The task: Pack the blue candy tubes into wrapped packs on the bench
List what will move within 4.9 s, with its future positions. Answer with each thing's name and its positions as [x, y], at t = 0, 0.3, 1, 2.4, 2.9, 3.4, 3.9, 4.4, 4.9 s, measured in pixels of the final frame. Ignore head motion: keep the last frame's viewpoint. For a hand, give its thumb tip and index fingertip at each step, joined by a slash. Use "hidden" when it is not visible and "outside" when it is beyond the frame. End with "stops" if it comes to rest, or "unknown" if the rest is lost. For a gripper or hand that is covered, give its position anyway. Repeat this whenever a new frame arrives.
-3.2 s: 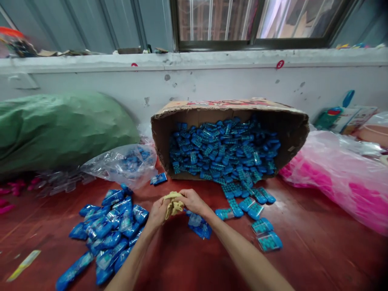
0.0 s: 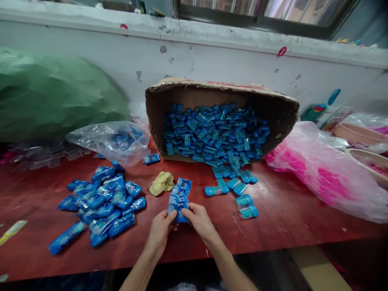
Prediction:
blue candy tube: [213, 191] [213, 191] [208, 190] [195, 208] [186, 217] [188, 225] [188, 223] hidden hidden
blue printed wrapper sleeve: [179, 213] [179, 210] [179, 211] [180, 212] [183, 214] [186, 222] [186, 220] hidden hidden
left hand: [179, 211]/[177, 214] [181, 208]/[180, 212] [178, 211]/[178, 218] [176, 210]/[177, 214] [181, 215]/[183, 211] [186, 221]/[190, 213] [189, 219]/[191, 214] [142, 203]/[130, 195] [183, 209]/[181, 209]
right hand: [183, 209]/[180, 210] [185, 206]/[186, 215] [208, 195]/[205, 189] [198, 211]/[199, 199] [190, 223]/[189, 214] [190, 247]/[189, 204] [191, 233]/[190, 205] [184, 210]/[183, 203] [186, 209]/[182, 208]

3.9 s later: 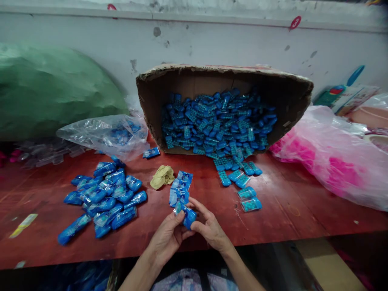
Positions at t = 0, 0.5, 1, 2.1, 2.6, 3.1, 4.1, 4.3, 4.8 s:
blue candy tube: [251, 205] [251, 205] [251, 205] [248, 202] [217, 203] [200, 205] [194, 210] stops
blue candy tube: [246, 193] [246, 193] [246, 193] [246, 191] [214, 188] stops
blue printed wrapper sleeve: hidden [178, 200] [177, 200] [184, 207] [180, 207] [179, 207] [178, 205] [178, 206] [183, 208]
left hand: [188, 213]/[190, 207] [140, 198]/[127, 190] [182, 202]/[180, 202] [186, 204]/[183, 207] [178, 204]/[179, 209] [176, 200]/[178, 207] [172, 199]/[173, 201] [172, 199]/[173, 201] [178, 200]/[177, 200]
right hand: [189, 226]/[188, 199] [184, 203]/[183, 195] [185, 202]/[181, 201] [245, 195]/[251, 189] [217, 202]/[216, 194] [201, 205]/[198, 198] [199, 215]/[193, 201] [199, 215]/[193, 203] [195, 215]/[191, 203]

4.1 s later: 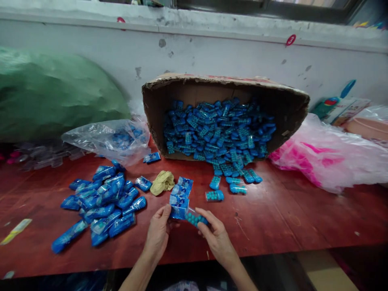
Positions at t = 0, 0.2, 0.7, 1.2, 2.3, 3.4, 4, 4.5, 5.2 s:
blue candy tube: [196, 218] [195, 219] [193, 219] [188, 221] [189, 222] hidden hidden hidden hidden
blue printed wrapper sleeve: [178, 213] [179, 213] [184, 215] [185, 218] [186, 220] hidden hidden hidden hidden
left hand: [173, 206]/[174, 208] [173, 206]/[174, 208] [179, 208]/[178, 207] [183, 215]/[189, 209] [188, 219]/[192, 218] [176, 205]/[172, 203] [173, 202]/[171, 201] [182, 202]/[181, 205] [182, 200]/[181, 206]
right hand: [200, 223]/[194, 209] [200, 223]/[194, 211] [196, 223]/[192, 211] [191, 233]/[191, 209] [194, 227]/[190, 210] [186, 201]/[185, 200] [186, 198]/[186, 201] [182, 201]/[182, 203] [196, 199]/[195, 199]

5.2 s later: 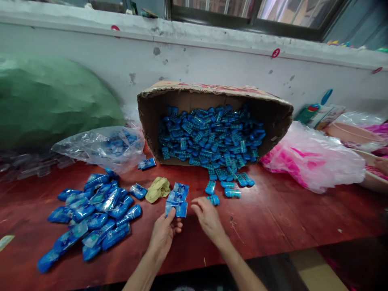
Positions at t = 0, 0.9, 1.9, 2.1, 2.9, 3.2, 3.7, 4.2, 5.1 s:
blue candy tube: [212, 200] [189, 219] [191, 219] [190, 219] [184, 220] [182, 221] [186, 222] [173, 214] hidden
blue printed wrapper sleeve: [176, 209] [175, 212] [174, 212] [175, 212] [176, 215] [179, 217] [183, 219] [171, 212] hidden
left hand: [178, 208]/[177, 213] [172, 210]/[175, 215] [175, 209]/[174, 210] [174, 209]/[176, 211] [177, 211]/[179, 211] [178, 214]/[182, 213] [185, 221]/[189, 218] [169, 212]/[176, 211] [170, 210]/[169, 209]
right hand: [192, 205]/[191, 206] [188, 212]/[186, 206] [188, 210]/[186, 202] [187, 211]/[186, 203] [183, 223]/[182, 204] [185, 231]/[186, 204] [192, 241]/[184, 205] [185, 228]/[182, 207] [183, 208]/[183, 206]

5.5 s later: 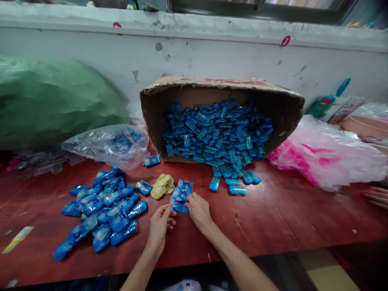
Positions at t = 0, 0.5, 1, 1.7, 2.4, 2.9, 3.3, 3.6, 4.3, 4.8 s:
blue candy tube: [214, 184] [214, 184] [214, 184] [213, 183] [196, 205] [193, 210] [192, 210] [193, 211] [188, 212] [188, 211]
left hand: [172, 207]/[172, 205] [180, 206]/[180, 207] [183, 203]/[182, 205] [180, 204]/[178, 211] [176, 203]/[176, 209] [176, 200]/[175, 209] [176, 201]/[176, 209] [178, 201]/[178, 207] [183, 208]/[185, 208] [185, 206]/[188, 207]
right hand: [187, 203]/[186, 202] [183, 210]/[180, 200] [184, 203]/[182, 209] [209, 186]/[212, 181] [197, 210]/[194, 200] [196, 214]/[189, 206] [195, 214]/[188, 208] [195, 209]/[195, 206] [192, 214]/[188, 205] [193, 218]/[189, 210]

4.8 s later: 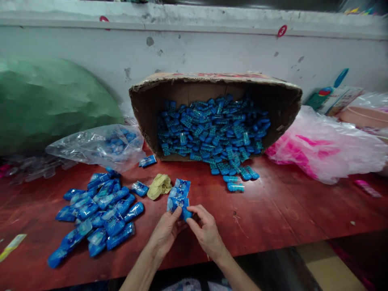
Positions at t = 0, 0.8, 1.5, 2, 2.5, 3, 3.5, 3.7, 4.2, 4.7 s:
blue candy tube: [184, 213] [186, 217] [182, 214] [182, 214] [181, 213] [182, 221] [182, 218] [181, 217] [181, 219] [182, 221]
blue printed wrapper sleeve: [178, 208] [178, 213] [175, 212] [179, 210] [178, 210] [180, 218] [180, 217] [179, 215] [179, 217] [180, 219]
left hand: [182, 207]/[185, 208] [185, 214]/[188, 213] [182, 209]/[188, 209] [174, 207]/[177, 209] [180, 207]/[183, 210] [183, 218]/[188, 215] [185, 214]/[189, 212] [181, 211]/[185, 210] [180, 212]/[184, 210] [183, 215]/[186, 211]
right hand: [190, 218]/[186, 210] [188, 222]/[184, 207] [186, 214]/[182, 207] [186, 216]/[186, 210] [188, 221]/[184, 211] [187, 230]/[183, 211] [188, 221]/[185, 210] [185, 222]/[184, 209] [186, 228]/[185, 211] [186, 232]/[184, 209]

